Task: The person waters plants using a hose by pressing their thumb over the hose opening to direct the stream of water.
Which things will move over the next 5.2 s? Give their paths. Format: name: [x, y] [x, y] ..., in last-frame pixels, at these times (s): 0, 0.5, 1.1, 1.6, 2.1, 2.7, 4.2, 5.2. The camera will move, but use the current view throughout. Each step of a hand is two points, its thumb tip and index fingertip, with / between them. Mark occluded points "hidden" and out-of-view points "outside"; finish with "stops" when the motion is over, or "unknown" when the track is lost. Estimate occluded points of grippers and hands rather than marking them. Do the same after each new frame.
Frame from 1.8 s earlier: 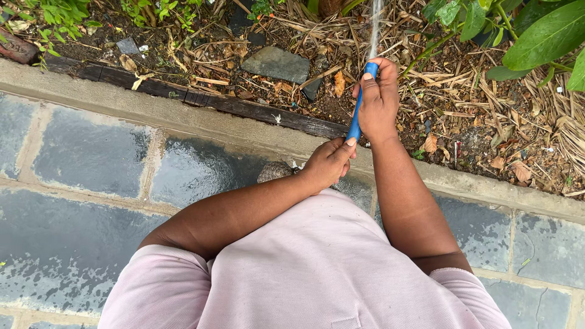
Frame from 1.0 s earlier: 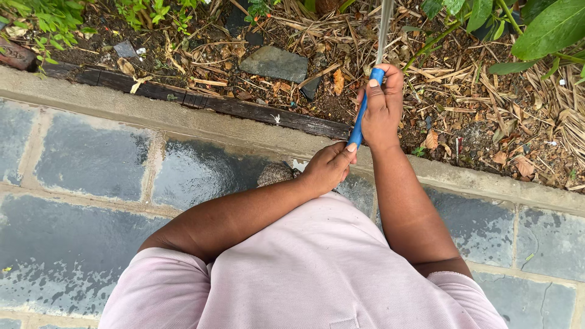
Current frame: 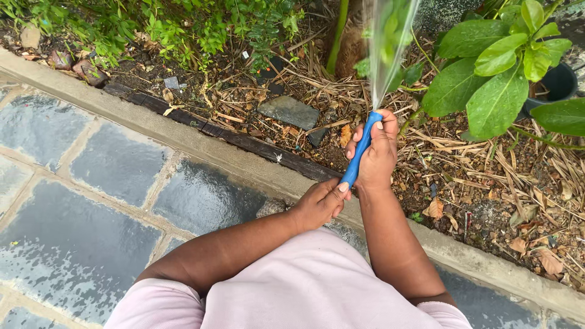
blue garden hose: [360, 150] [374, 159] [390, 176] [430, 178] [472, 176] [479, 178] [428, 124] [424, 123]
left hand: [345, 184]/[347, 201] [362, 197]/[363, 211] [400, 213]/[398, 219] [445, 212]/[439, 219] [494, 201]/[490, 213] [496, 200]/[492, 211] [436, 89]/[409, 40] [422, 93]/[401, 67]
right hand: [379, 121]/[376, 114] [392, 131]/[388, 122] [394, 152]/[385, 144] [430, 149]/[419, 141] [463, 147]/[452, 143] [477, 152]/[463, 147] [423, 136]/[399, 130] [425, 134]/[404, 137]

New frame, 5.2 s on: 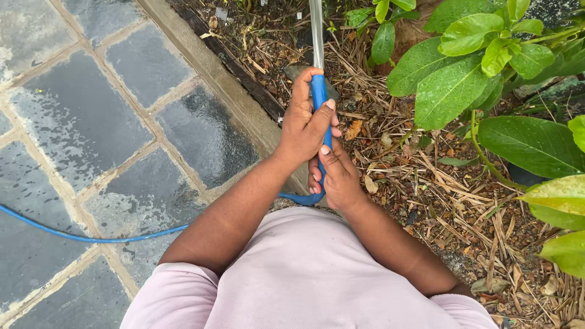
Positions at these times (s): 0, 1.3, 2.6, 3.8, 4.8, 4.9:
blue garden hose: [326, 135] [307, 138] [290, 141] [289, 145] [293, 144] [294, 144]
left hand: [330, 103]/[321, 71] [316, 105]/[308, 68] [290, 113]/[278, 85] [289, 113]/[278, 84] [296, 112]/[285, 83] [297, 110]/[285, 82]
right hand: [325, 146]/[310, 143] [304, 148]/[291, 150] [287, 154]/[274, 152] stops

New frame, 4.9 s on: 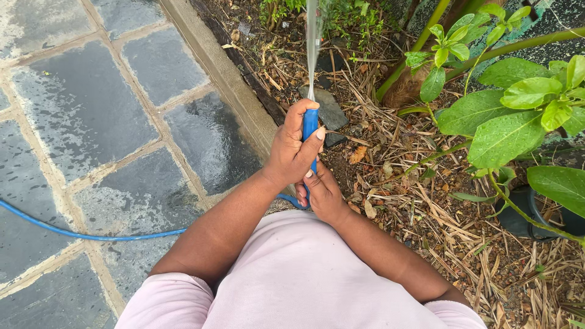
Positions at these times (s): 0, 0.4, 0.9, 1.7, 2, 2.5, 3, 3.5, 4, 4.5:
blue garden hose: [314, 162] [316, 160] [315, 162] [313, 162] [318, 164] [314, 166] [296, 170] [288, 167] [295, 160] [297, 159]
left hand: [322, 131]/[316, 105] [325, 129]/[319, 102] [322, 131]/[317, 104] [321, 132]/[316, 105] [334, 137]/[335, 110] [328, 136]/[327, 111] [302, 141]/[295, 116] [289, 138]/[280, 114] [301, 131]/[296, 110] [302, 130]/[298, 114]
right hand: [307, 168]/[293, 169] [310, 168]/[299, 171] [309, 169]/[297, 170] [306, 170]/[293, 170] [311, 169]/[299, 176] [307, 172]/[296, 177] [290, 177]/[282, 182] [282, 177]/[278, 186] [291, 169]/[285, 179] [294, 164]/[288, 177]

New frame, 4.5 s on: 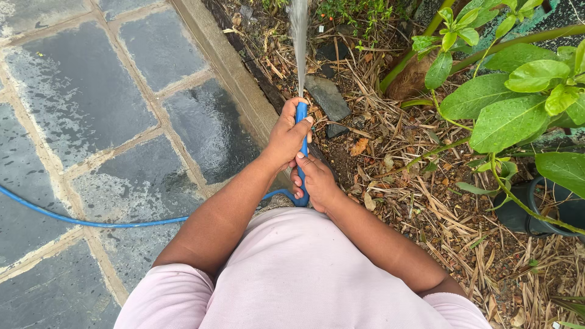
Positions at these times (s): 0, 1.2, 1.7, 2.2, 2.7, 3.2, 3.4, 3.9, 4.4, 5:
blue garden hose: [303, 150] [283, 155] [298, 155] [304, 157] [289, 166] [283, 167] [286, 164] [293, 158] [298, 158] [290, 159]
left hand: [311, 120]/[307, 103] [284, 126]/[277, 107] [304, 124]/[299, 106] [314, 127]/[312, 113] [295, 136]/[292, 126] [285, 139]/[283, 128] [290, 136]/[287, 125] [301, 128]/[296, 108] [309, 128]/[307, 109] [297, 129]/[293, 112]
right hand: [300, 154]/[293, 167] [279, 166]/[276, 176] [294, 161]/[287, 173] [300, 160]/[292, 172] [284, 169]/[279, 181] [280, 170]/[274, 184] [282, 169]/[277, 182] [287, 166]/[286, 174] [291, 163]/[284, 172] [284, 165]/[278, 174]

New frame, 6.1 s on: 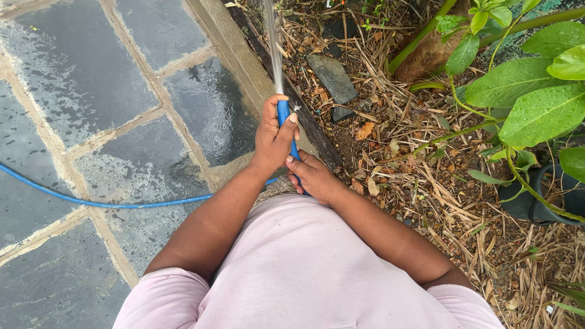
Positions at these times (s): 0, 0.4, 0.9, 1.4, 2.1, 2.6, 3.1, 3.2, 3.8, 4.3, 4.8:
blue garden hose: [293, 148] [293, 148] [292, 150] [300, 150] [306, 149] [303, 147] [298, 147] [297, 145] [293, 145] stops
left hand: [295, 116]/[289, 99] [294, 115]/[287, 99] [290, 118]/[283, 101] [306, 119]/[302, 100] [316, 119]/[315, 101] [311, 119]/[308, 103] [305, 116]/[302, 101] [303, 114]/[300, 101] [300, 113]/[297, 104] stops
right hand: [288, 157]/[283, 166] [288, 157]/[284, 167] [287, 161]/[282, 167] [292, 159]/[288, 166] [300, 154]/[292, 165] [298, 155]/[290, 166] [292, 153]/[287, 163] [291, 153]/[286, 164] [285, 153]/[285, 162] stops

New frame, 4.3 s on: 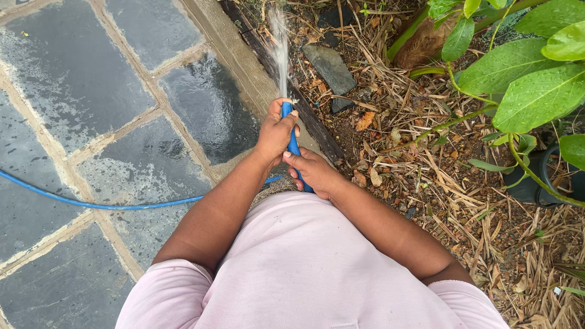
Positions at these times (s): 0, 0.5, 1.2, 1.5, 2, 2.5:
left hand: [297, 113]/[294, 103] [295, 113]/[291, 104] [296, 111]/[293, 102] [296, 111]/[293, 100] [303, 115]/[299, 99] [313, 122]/[309, 104]
right hand: [286, 153]/[286, 163] [284, 154]/[283, 163] [284, 153]/[285, 161] [284, 153]/[285, 161] [283, 164]/[287, 169] [284, 171]/[289, 176]

